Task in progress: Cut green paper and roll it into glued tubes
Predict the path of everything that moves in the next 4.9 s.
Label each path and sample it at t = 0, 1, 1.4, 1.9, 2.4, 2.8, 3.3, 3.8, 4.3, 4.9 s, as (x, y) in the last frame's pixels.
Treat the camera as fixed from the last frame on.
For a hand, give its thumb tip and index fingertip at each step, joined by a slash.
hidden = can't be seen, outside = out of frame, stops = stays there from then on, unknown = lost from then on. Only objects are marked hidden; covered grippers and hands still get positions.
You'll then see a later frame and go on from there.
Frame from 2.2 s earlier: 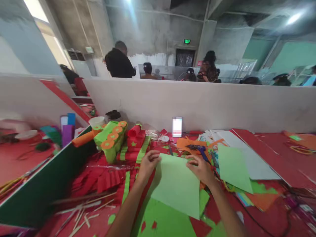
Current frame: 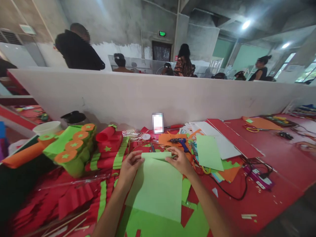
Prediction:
light green paper tube: (157, 156) (156, 149) (160, 150) (159, 156) (157, 150) (154, 153) (150, 157) (151, 156) (149, 158) (145, 160)
light green paper sheet: (157, 188) (155, 187) (160, 177) (160, 169) (159, 168) (160, 181) (158, 179) (157, 183) stops
left hand: (145, 159)/(141, 154) (143, 159)/(143, 156) (148, 162)/(150, 158) (146, 162)/(148, 160) (146, 162)/(147, 159) (147, 163)/(146, 158) (146, 158)/(146, 157) (143, 158)/(144, 156) (141, 157)/(141, 154) (145, 158)/(143, 155)
right hand: (166, 159)/(166, 151) (166, 149)/(161, 145) (167, 146)/(162, 142) (168, 156)/(163, 152) (163, 154)/(158, 150) (160, 158)/(153, 148) (155, 164)/(146, 151) (153, 162)/(149, 153) (151, 165)/(146, 156) (148, 166)/(145, 158)

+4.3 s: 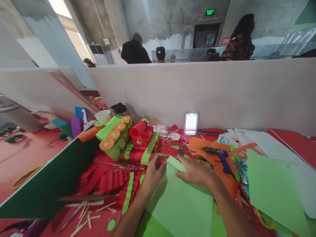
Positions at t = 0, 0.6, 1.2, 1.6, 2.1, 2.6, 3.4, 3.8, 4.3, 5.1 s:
light green paper tube: (176, 165) (171, 165) (170, 168) (177, 169) (177, 169) (176, 167) (176, 165) (176, 165) (173, 165) (172, 168)
right hand: (178, 175)/(174, 161) (174, 174)/(171, 162) (171, 177)/(171, 167) (178, 167)/(176, 163) (178, 168)/(177, 163) (180, 169)/(176, 161) (189, 178)/(178, 158) (184, 174)/(177, 157) (174, 173)/(172, 160) (172, 176)/(172, 166)

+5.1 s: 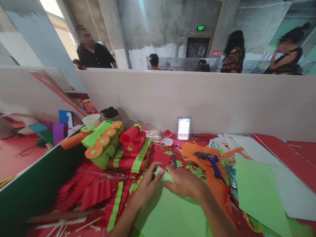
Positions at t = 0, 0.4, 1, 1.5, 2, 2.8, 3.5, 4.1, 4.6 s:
light green paper tube: (164, 175) (165, 178) (166, 178) (169, 178) (169, 185) (162, 182) (162, 183) (161, 183) (160, 185)
light green paper sheet: (172, 212) (171, 213) (172, 213) (179, 211) (181, 212) (170, 214) (167, 216) stops
left hand: (163, 171)/(164, 166) (163, 171)/(164, 175) (160, 168)/(160, 173) (160, 171)/(161, 177) (170, 195)/(167, 182) (162, 189)/(160, 181) (162, 189)/(159, 183) (161, 190)/(159, 180) (160, 192)/(158, 182)
right hand: (164, 185)/(164, 173) (164, 189)/(164, 177) (165, 191)/(166, 174) (177, 181)/(174, 174) (171, 192)/(169, 184) (180, 178)/(171, 173) (179, 175)/(173, 173) (228, 165)/(229, 166) (175, 166)/(179, 164)

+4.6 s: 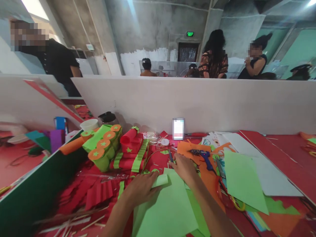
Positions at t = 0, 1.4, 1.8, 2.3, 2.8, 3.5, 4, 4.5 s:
blue-gray marker pen: (171, 157) (177, 147) (177, 146) (178, 159) (176, 170) (176, 175) (174, 176) (174, 176)
left hand: (159, 187)/(157, 179) (159, 184)/(156, 176) (159, 185)/(157, 176) (159, 185)/(159, 174) (159, 186)/(159, 176) (159, 185)/(159, 171) stops
right hand: (172, 163)/(175, 161) (176, 148)/(175, 153) (177, 147)/(175, 149) (178, 159)/(175, 158) (176, 171)/(172, 169) (174, 175)/(174, 175) (173, 177)/(172, 176) (173, 177)/(172, 177)

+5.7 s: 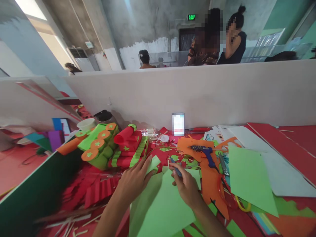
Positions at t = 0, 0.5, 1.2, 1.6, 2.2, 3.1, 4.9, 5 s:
light green paper tube: (153, 165) (157, 158) (147, 157) (151, 160) (147, 160) stops
left hand: (152, 170)/(151, 157) (146, 169)/(158, 155) (152, 181)/(157, 175) (148, 183)/(153, 178) (150, 177)/(154, 179) (146, 176)/(153, 175) stops

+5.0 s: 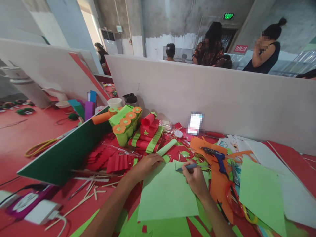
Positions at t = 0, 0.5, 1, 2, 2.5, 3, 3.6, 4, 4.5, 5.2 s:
blue-gray marker pen: (187, 168) (186, 169) (190, 168) (188, 172) (188, 172) (188, 172) (187, 173) (186, 177) (187, 178) (186, 182)
left hand: (160, 163)/(164, 163) (160, 163)/(165, 163) (160, 162)/(163, 163) (162, 169)/(162, 165) (161, 167)/(163, 165) (160, 162)/(162, 163) (161, 166)/(161, 164) stops
right hand: (182, 166)/(184, 170) (183, 169)/(184, 172) (186, 166)/(184, 169) (183, 171)/(184, 176) (183, 173)/(185, 178) (184, 171)/(184, 174) (182, 173)/(184, 178) (182, 175)/(185, 180) (182, 178)/(185, 183) (182, 184)/(186, 187)

